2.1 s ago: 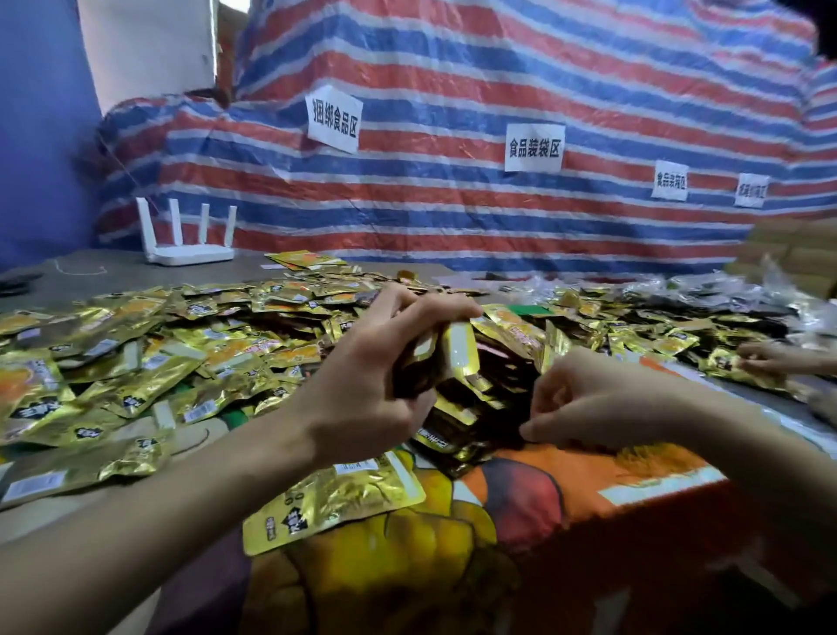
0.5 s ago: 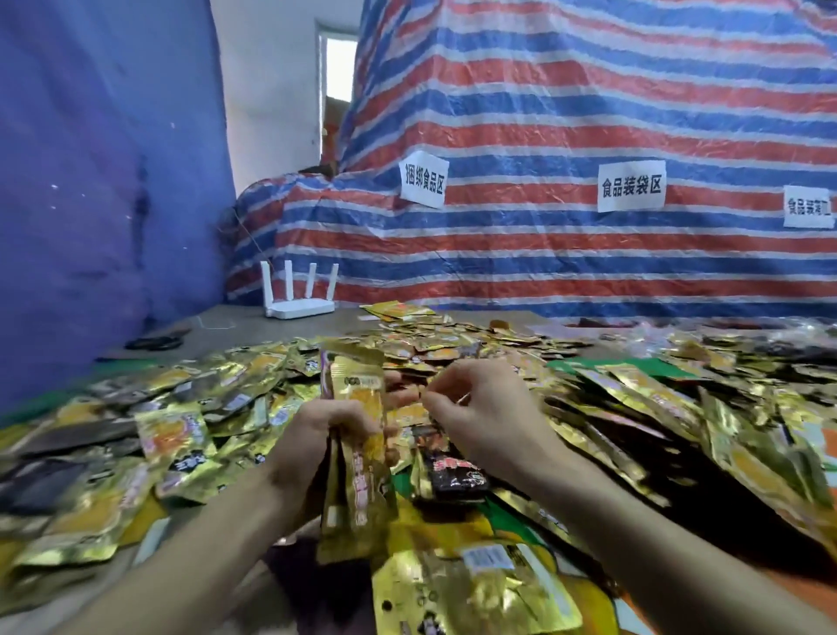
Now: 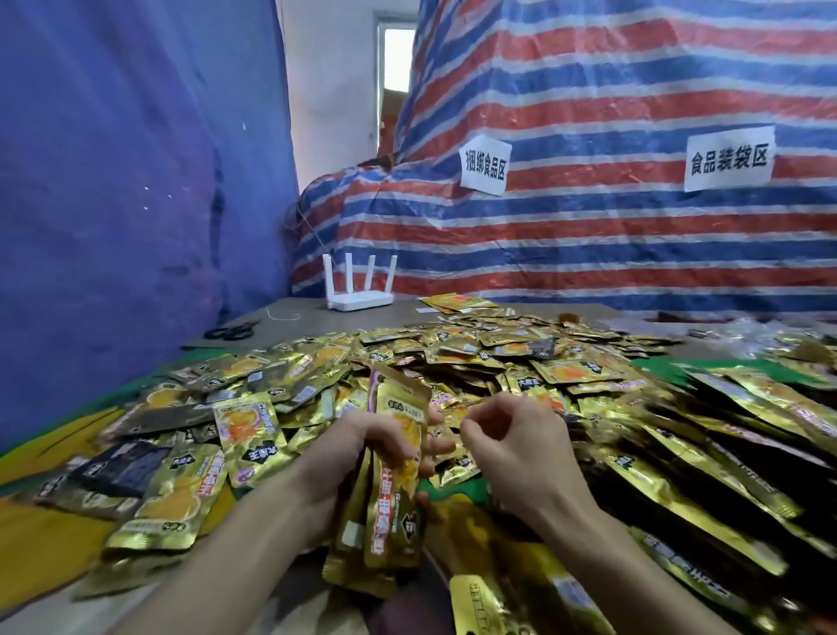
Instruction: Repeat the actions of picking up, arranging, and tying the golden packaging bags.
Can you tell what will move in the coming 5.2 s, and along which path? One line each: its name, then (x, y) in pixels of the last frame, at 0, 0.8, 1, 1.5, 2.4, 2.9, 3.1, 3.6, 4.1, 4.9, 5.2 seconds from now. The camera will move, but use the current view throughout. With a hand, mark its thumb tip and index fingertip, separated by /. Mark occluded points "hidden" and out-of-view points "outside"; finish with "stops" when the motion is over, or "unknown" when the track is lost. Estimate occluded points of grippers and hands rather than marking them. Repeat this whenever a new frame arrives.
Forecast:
bundle of golden snack packets: (385, 478) (384, 478) (382, 475) (371, 433) (405, 442) (418, 447) (425, 445) (414, 427) (433, 430) (585, 402) (558, 405)
yellow rubber band: (464, 426) (491, 408) (496, 415) (415, 437) (432, 444) (438, 438) (437, 434) hidden hidden hidden hidden
left hand: (441, 451)/(451, 449) (408, 459)/(443, 435) (410, 458)/(449, 431) (391, 399)/(346, 342) (425, 420)/(440, 406) (434, 398)/(443, 409) (433, 389)/(432, 397) (391, 358)/(409, 372) (441, 365)/(447, 390) (482, 419)/(485, 394) (412, 365)/(417, 340)
right hand: (459, 415)/(459, 430) (476, 399)/(456, 371) (482, 379)/(448, 363) (384, 470)/(394, 423) (392, 505)/(408, 425) (408, 489)/(429, 436) (420, 496)/(422, 439) (394, 469)/(432, 394) (424, 489)/(441, 427) (530, 392)/(578, 385) (486, 361)/(533, 346)

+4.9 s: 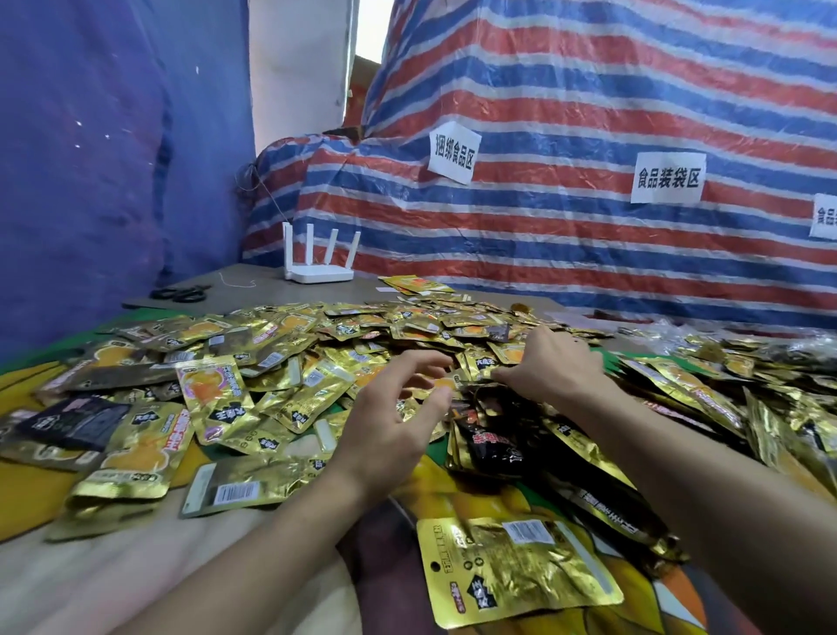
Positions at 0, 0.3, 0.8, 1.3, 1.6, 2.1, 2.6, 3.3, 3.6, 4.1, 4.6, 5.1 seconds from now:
bundle of golden snack packets: (536, 380) (513, 381) hidden hidden hidden hidden hidden hidden hidden hidden hidden hidden
bundle of golden snack packets: hidden hidden (351, 424) (347, 424) (357, 424) (367, 386) (360, 424) (364, 418) (367, 408) (362, 380) (367, 385) (365, 405)
left hand: (453, 387)/(456, 366) (398, 334)/(402, 312) (293, 427)/(242, 378) (314, 410)/(283, 351) (330, 410)/(279, 366) (292, 410)/(277, 385) (304, 445)/(298, 406) (294, 360)/(299, 358) (313, 377)/(306, 344) (366, 387)/(339, 310) (393, 429)/(361, 346) (395, 426)/(364, 337)
right hand: (488, 370)/(531, 365) (454, 338)/(495, 328) (376, 452)/(366, 394) (337, 436)/(371, 404) (359, 419)/(381, 392) (369, 385)/(384, 370) (331, 419)/(380, 395) (371, 416)/(386, 405) (382, 398)/(385, 398) (357, 373)/(357, 360) (337, 369)/(350, 354) (329, 384)/(350, 341)

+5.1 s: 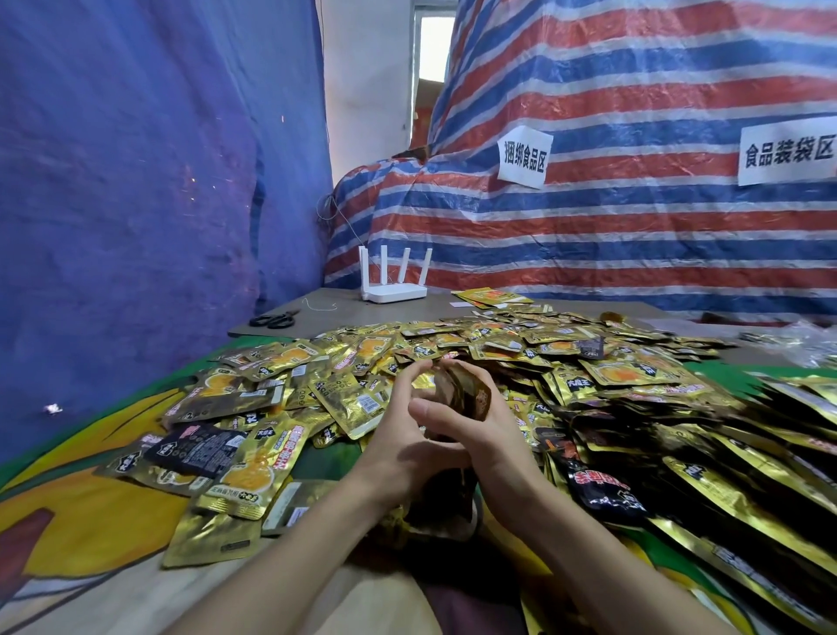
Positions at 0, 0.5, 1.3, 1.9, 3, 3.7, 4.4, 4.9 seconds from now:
bundle of golden snack packets: (451, 439) (442, 435) (689, 457) (760, 483) (799, 495) (595, 442) (433, 464) (423, 456)
yellow rubber band: hidden hidden hidden hidden outside (742, 345) (475, 422) (488, 431)
left hand: (484, 461)/(445, 362) (475, 436)/(454, 354) (719, 512)/(762, 370) (802, 536)/outside outside (636, 449)/(638, 325) (461, 438)/(474, 389) (442, 430)/(485, 392)
right hand: (414, 418)/(432, 368) (440, 393)/(423, 377) (715, 489)/(706, 497) outside outside (734, 327)/(727, 344) (476, 399)/(470, 418) (487, 414)/(475, 427)

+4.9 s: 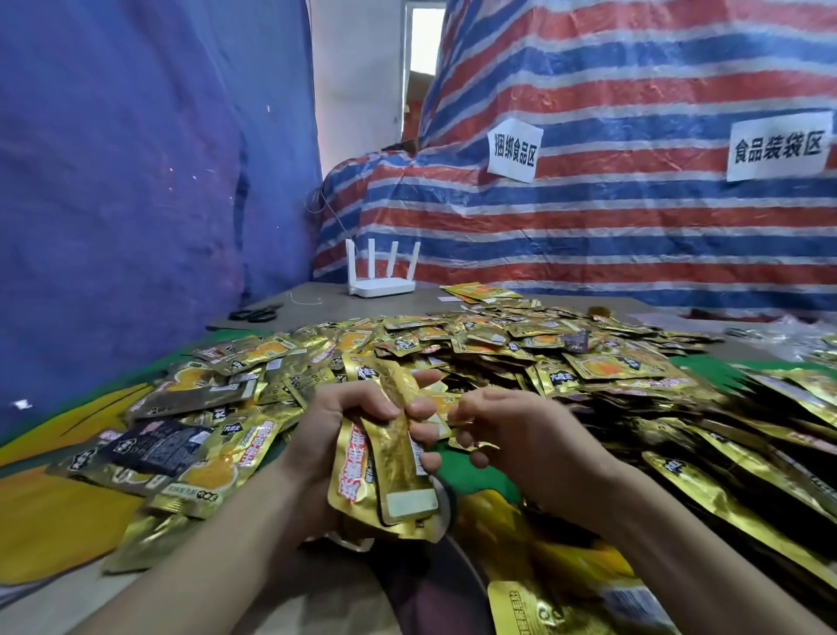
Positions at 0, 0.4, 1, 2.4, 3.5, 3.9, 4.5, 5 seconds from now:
bundle of golden snack packets: (387, 452) (378, 459) (374, 423) (401, 417) (454, 437) (639, 327) (656, 358) (659, 368)
yellow rubber band: (460, 426) (487, 376) (405, 434) (403, 404) (449, 425) hidden hidden hidden
left hand: (406, 424)/(456, 384) (407, 424)/(451, 406) (413, 359)/(377, 337) (393, 353)/(378, 372) (440, 341)/(441, 357) (498, 365)/(512, 358) (543, 382)/(555, 360) (389, 464)/(366, 366)
right hand: (460, 407)/(446, 421) (480, 387)/(456, 341) (362, 496)/(380, 387) (477, 383)/(424, 397) (415, 472)/(425, 387) (595, 336)/(629, 309) (598, 350)/(632, 352) (443, 437)/(441, 373)

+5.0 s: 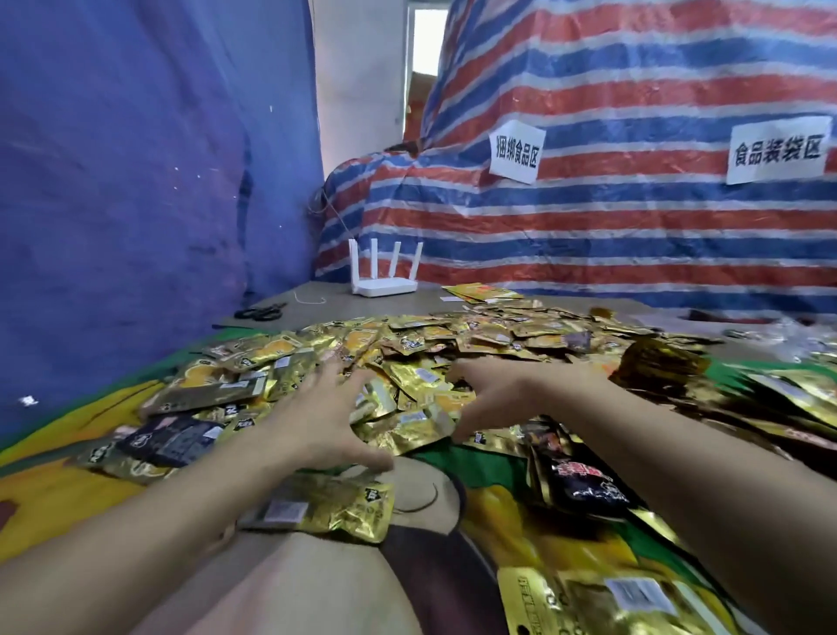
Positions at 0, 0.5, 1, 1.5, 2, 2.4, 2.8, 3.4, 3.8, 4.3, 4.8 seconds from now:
bundle of golden snack packets: (412, 426) (405, 422) (399, 402) (409, 386) (424, 358) (439, 354) (451, 366) (453, 383) (440, 394) (427, 415) (417, 409)
left hand: (397, 459)/(374, 364) (422, 422)/(367, 385) (389, 428)/(359, 377) (345, 381)/(360, 378) (350, 335)/(347, 319) (404, 332)/(399, 332) (406, 326)/(397, 328) (470, 429)/(445, 402) (473, 428)/(433, 354) (471, 414)/(413, 337) (455, 376)/(426, 338)
right hand: (450, 433)/(447, 371) (479, 459)/(460, 398) (454, 422)/(447, 393) (470, 400)/(473, 398) (477, 324)/(473, 327) (467, 344)/(460, 342) (480, 358)/(468, 364) (483, 320)/(448, 357) (471, 333)/(417, 369) (455, 398)/(425, 414) (430, 412)/(411, 422)

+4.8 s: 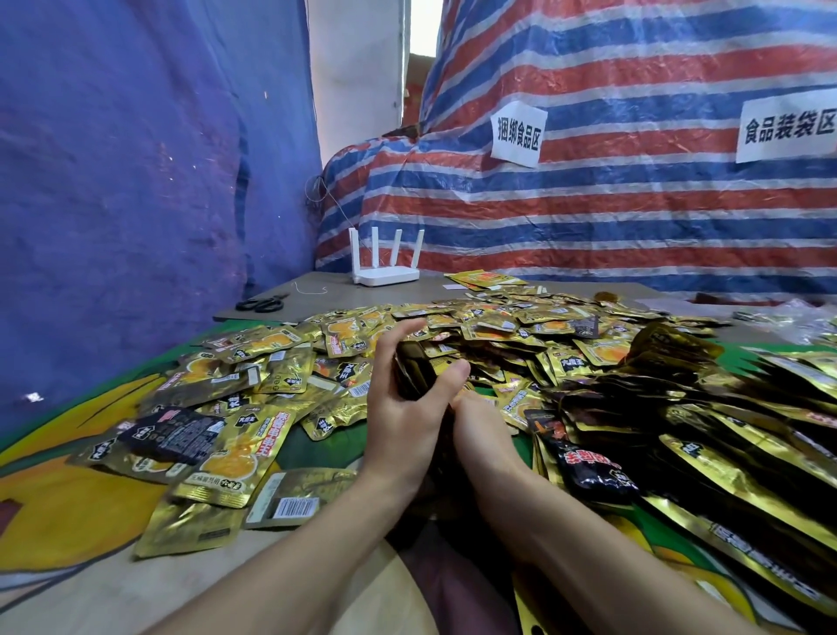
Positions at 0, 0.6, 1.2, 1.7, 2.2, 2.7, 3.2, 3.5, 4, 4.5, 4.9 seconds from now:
bundle of golden snack packets: (425, 399) (429, 409) (680, 434) outside outside outside (725, 477) (683, 449) (453, 439) (393, 476) (401, 472)
yellow rubber band: hidden hidden hidden hidden hidden hidden hidden outside (518, 373) (479, 404) (483, 433)
left hand: (463, 364)/(433, 326) (452, 395)/(459, 346) (732, 463)/(794, 386) outside outside outside (755, 522)/(830, 451) (717, 493)/(770, 417) (503, 396)/(522, 357) (459, 456)/(456, 423) (439, 443)/(464, 395)
right hand: (437, 401)/(418, 412) (425, 382)/(441, 384) (703, 454)/(664, 393) outside outside outside outside outside (517, 360)/(525, 355) (480, 399)/(468, 383) (477, 411)/(481, 384)

